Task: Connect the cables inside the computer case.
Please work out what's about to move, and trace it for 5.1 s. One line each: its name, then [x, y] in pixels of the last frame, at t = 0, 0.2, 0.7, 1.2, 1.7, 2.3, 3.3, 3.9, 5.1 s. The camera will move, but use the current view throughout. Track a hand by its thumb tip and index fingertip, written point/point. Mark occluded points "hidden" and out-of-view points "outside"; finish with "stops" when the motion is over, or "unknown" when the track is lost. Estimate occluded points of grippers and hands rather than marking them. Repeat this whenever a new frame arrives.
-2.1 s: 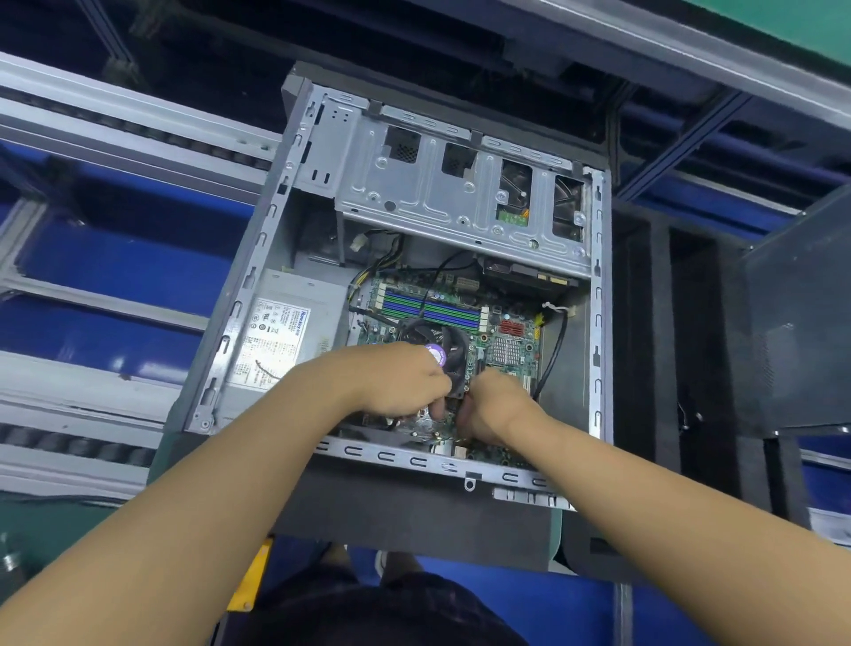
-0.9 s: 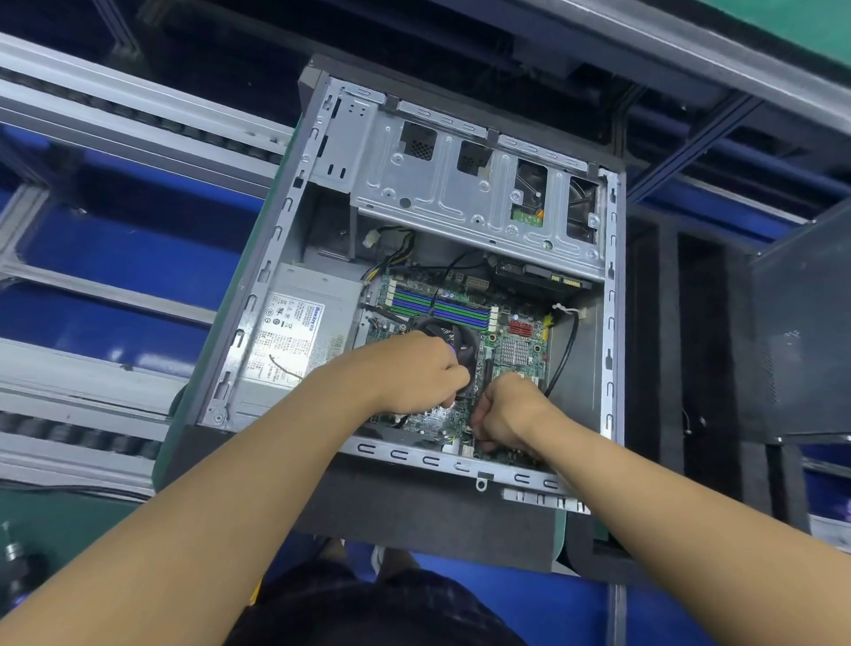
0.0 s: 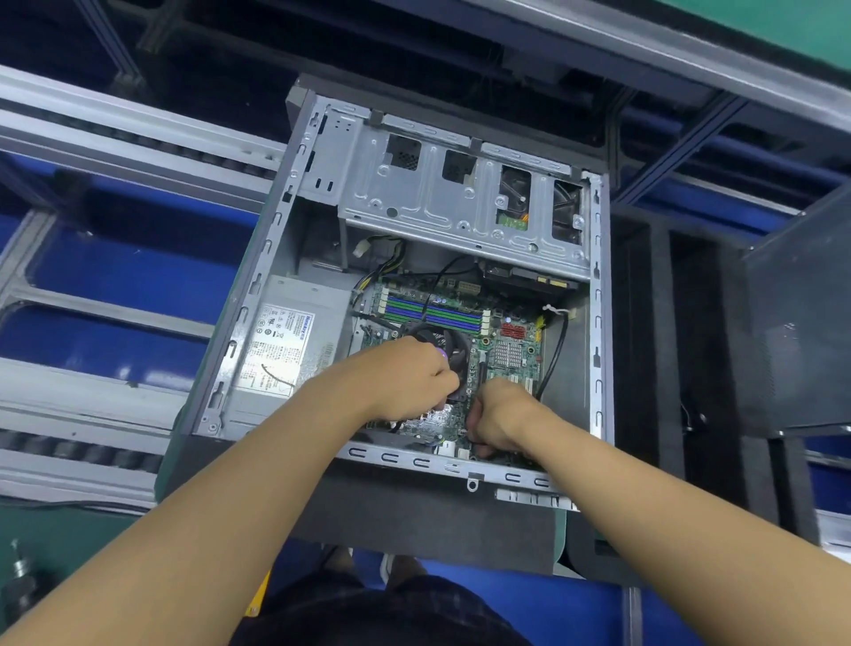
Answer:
yellow-black power cable with small white plug: [384, 256] [384, 256] [384, 256] [384, 256] [384, 256] [384, 256] hidden [348, 261] [409, 309]
thin fan cable: [461, 421] [465, 413] [466, 420] [470, 437] [444, 429] [446, 438] stops
left hand: [448, 373]/[434, 407] [447, 374]/[431, 403] [452, 435]/[440, 455] [465, 436]/[452, 448] [447, 337]/[447, 357] [462, 323]/[461, 324] [396, 267]/[403, 270] [328, 226]/[362, 221] [391, 294]/[452, 286]
right hand: [476, 439]/[477, 425] [472, 447]/[478, 425] [467, 422]/[464, 404] [461, 430]/[456, 402] [464, 428]/[455, 402] [488, 406]/[478, 405] [460, 308]/[431, 287] [378, 291]/[339, 264] [383, 350]/[381, 320]

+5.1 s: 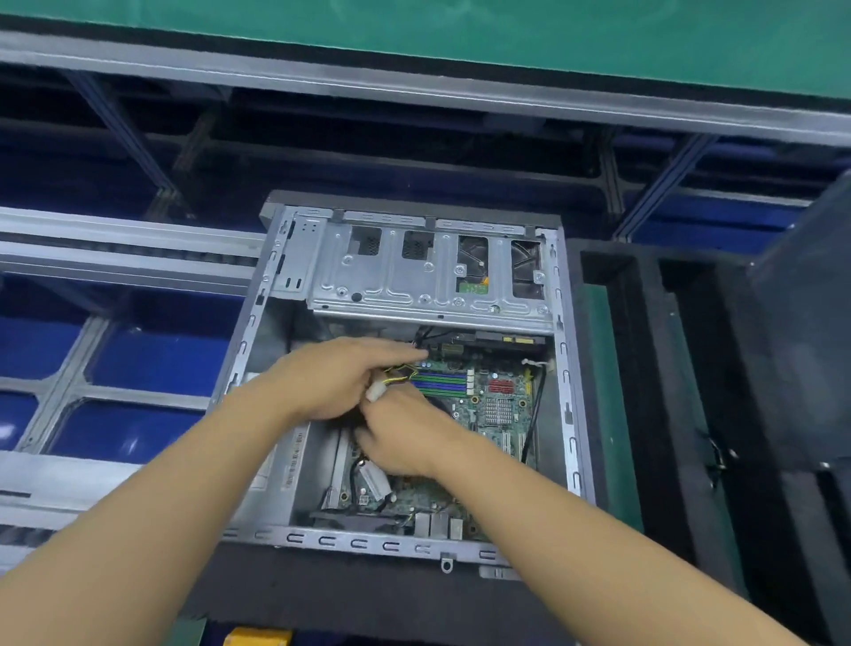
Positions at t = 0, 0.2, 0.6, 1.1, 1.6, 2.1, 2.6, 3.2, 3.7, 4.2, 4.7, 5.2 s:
yellow-black power cable with small white plug: [394, 377] [391, 396] [422, 361] [412, 366] [421, 348] [413, 336] [408, 335] [410, 336] [408, 336] [405, 336] [401, 337] [413, 337]
left hand: [366, 370]/[424, 354] [396, 387]/[419, 391] [418, 357]/[394, 363] [406, 363]/[385, 368] [414, 363]/[412, 375] [402, 363]/[387, 356] [396, 358]/[386, 349] [398, 359]/[385, 350] [399, 360]/[385, 351] [399, 346]/[377, 362] [385, 361]/[386, 356] [386, 374]/[386, 365]
right hand: [364, 424]/[364, 393] [379, 429]/[359, 409] [431, 355]/[435, 359] [431, 378]/[421, 365] [441, 356]/[445, 371] [447, 347]/[457, 368] [463, 353]/[457, 350] [445, 349]/[451, 337] [458, 353]/[457, 347] [448, 355]/[452, 358] [428, 372]/[419, 369] [408, 368]/[403, 360]

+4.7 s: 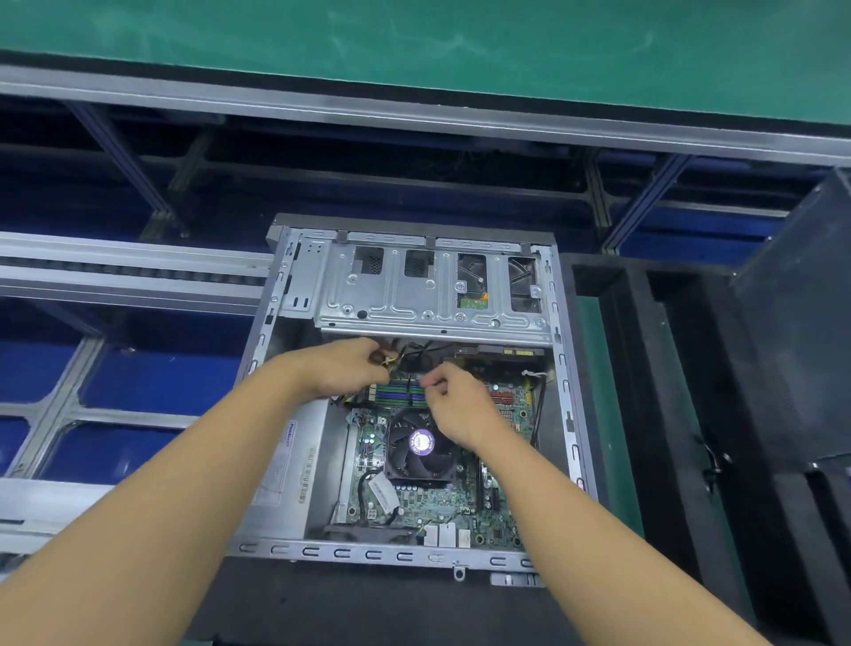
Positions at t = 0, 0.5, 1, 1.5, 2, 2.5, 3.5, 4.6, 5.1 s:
multicolored power cable bundle with wide white plug: [386, 362] [395, 370] [395, 364] [375, 399] [373, 397] [377, 392] [381, 397] [409, 393] [412, 386]
left hand: [389, 375]/[390, 370] [390, 388]/[390, 379] [391, 372]/[389, 367] [370, 353]/[368, 374] [362, 356]/[365, 372] [362, 352]/[366, 370] [371, 352]/[372, 379] [386, 410]/[388, 402] [377, 382]/[369, 389]
right hand: [430, 385]/[422, 382] [412, 382]/[406, 374] [387, 377]/[396, 372] [394, 392]/[415, 398] [388, 391]/[412, 400] [393, 373]/[417, 370] [438, 382]/[461, 367] [433, 386]/[448, 386] [446, 384]/[454, 376]

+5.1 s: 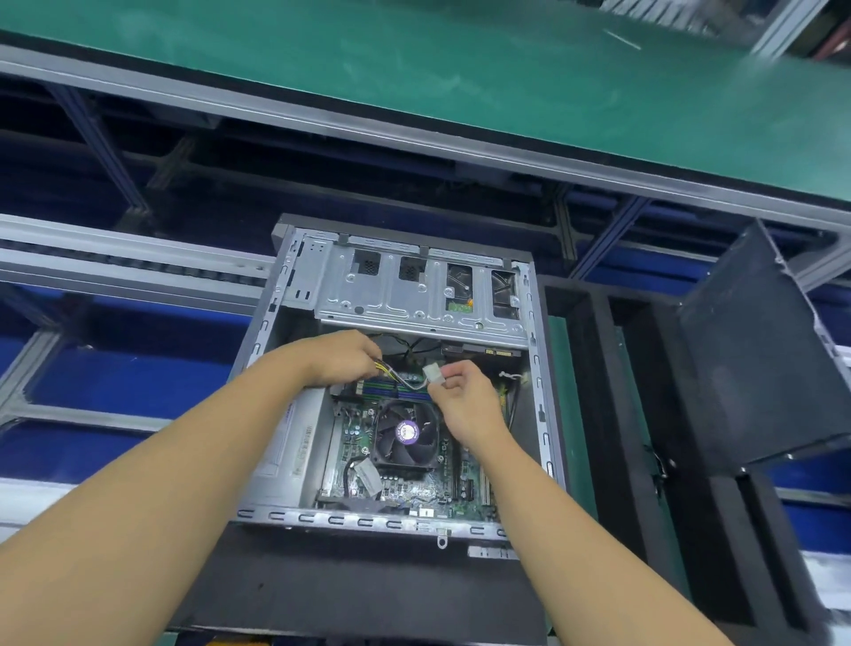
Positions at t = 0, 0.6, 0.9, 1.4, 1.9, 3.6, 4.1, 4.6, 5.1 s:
multicolored power cable bundle with wide white plug: [400, 380] [396, 368] [408, 387] [417, 385] [414, 358] [400, 348] stops
left hand: [368, 374]/[361, 380] [389, 360]/[391, 361] [398, 371]/[374, 388] [406, 369]/[401, 385] [395, 352]/[392, 373] [385, 354]/[376, 378] stops
right hand: [431, 381]/[439, 374] [416, 393]/[422, 369] [434, 388]/[437, 380] [445, 386]/[438, 364] [442, 372]/[444, 370] [456, 368]/[454, 374] [462, 369]/[464, 373] [465, 377]/[462, 369] [461, 372]/[464, 377]

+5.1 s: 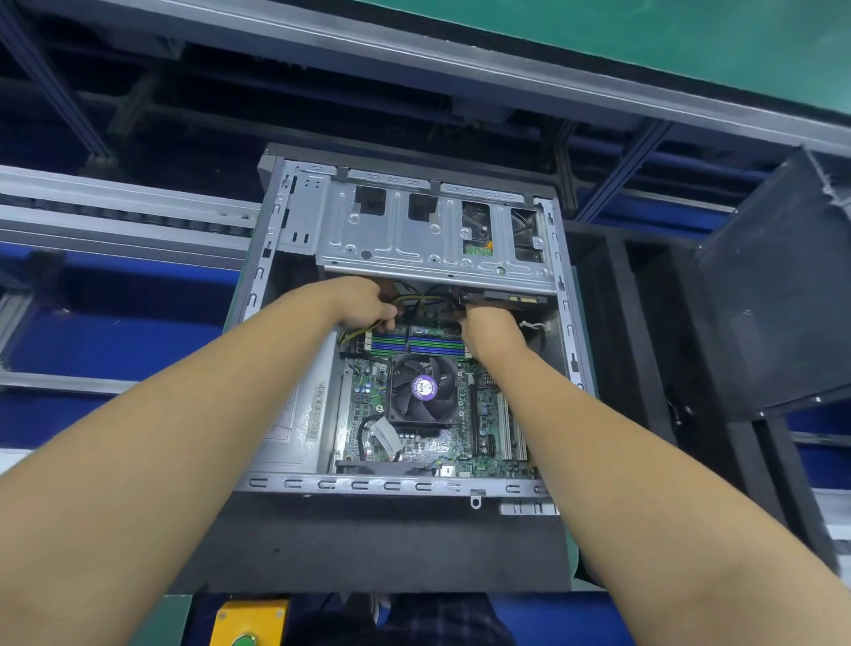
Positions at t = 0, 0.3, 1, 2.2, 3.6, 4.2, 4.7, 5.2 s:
multicolored power cable bundle with wide white plug: [414, 298] [413, 299] [414, 298] [369, 324] stops
black SATA data cable: [678, 413] [678, 413] [678, 413] [678, 413] [719, 380] [755, 358] [527, 331] [486, 358]
left hand: [396, 304]/[388, 330] [395, 304]/[388, 331] [396, 306]/[388, 333] [624, 345]/[662, 329] [713, 390]/[708, 364] [750, 303]/[717, 303] [482, 324]/[521, 285] [476, 338]/[470, 310]
right hand: [474, 323]/[476, 329] [479, 331]/[477, 340] [477, 323]/[472, 326] [647, 370]/[628, 334] [766, 341]/[751, 336] [819, 263]/[823, 250] [552, 313]/[537, 302] [506, 358]/[492, 345]

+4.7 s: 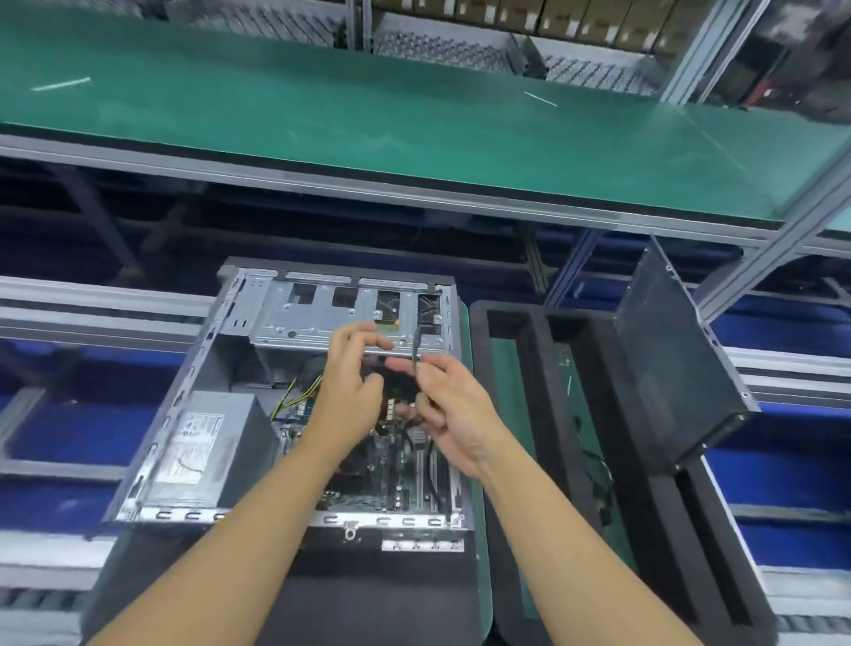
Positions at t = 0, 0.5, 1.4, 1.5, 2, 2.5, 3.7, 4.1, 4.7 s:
black SATA data cable: [403, 386] [381, 412] [382, 419] [374, 417] [387, 409] stops
left hand: [368, 381]/[392, 349] [372, 395]/[371, 373] [371, 391]/[375, 375] [363, 386]/[373, 370] [380, 399]/[389, 380] [379, 404]/[391, 381] [360, 394]/[372, 390] [361, 395]/[377, 389] [363, 397]/[379, 390]
right hand: [416, 370]/[410, 362] [391, 410]/[380, 399] [396, 399]/[379, 400] [397, 398]/[378, 398] [390, 401]/[386, 397] [385, 410]/[378, 399] [409, 389]/[396, 390] [417, 384]/[401, 379] [418, 374]/[400, 385]

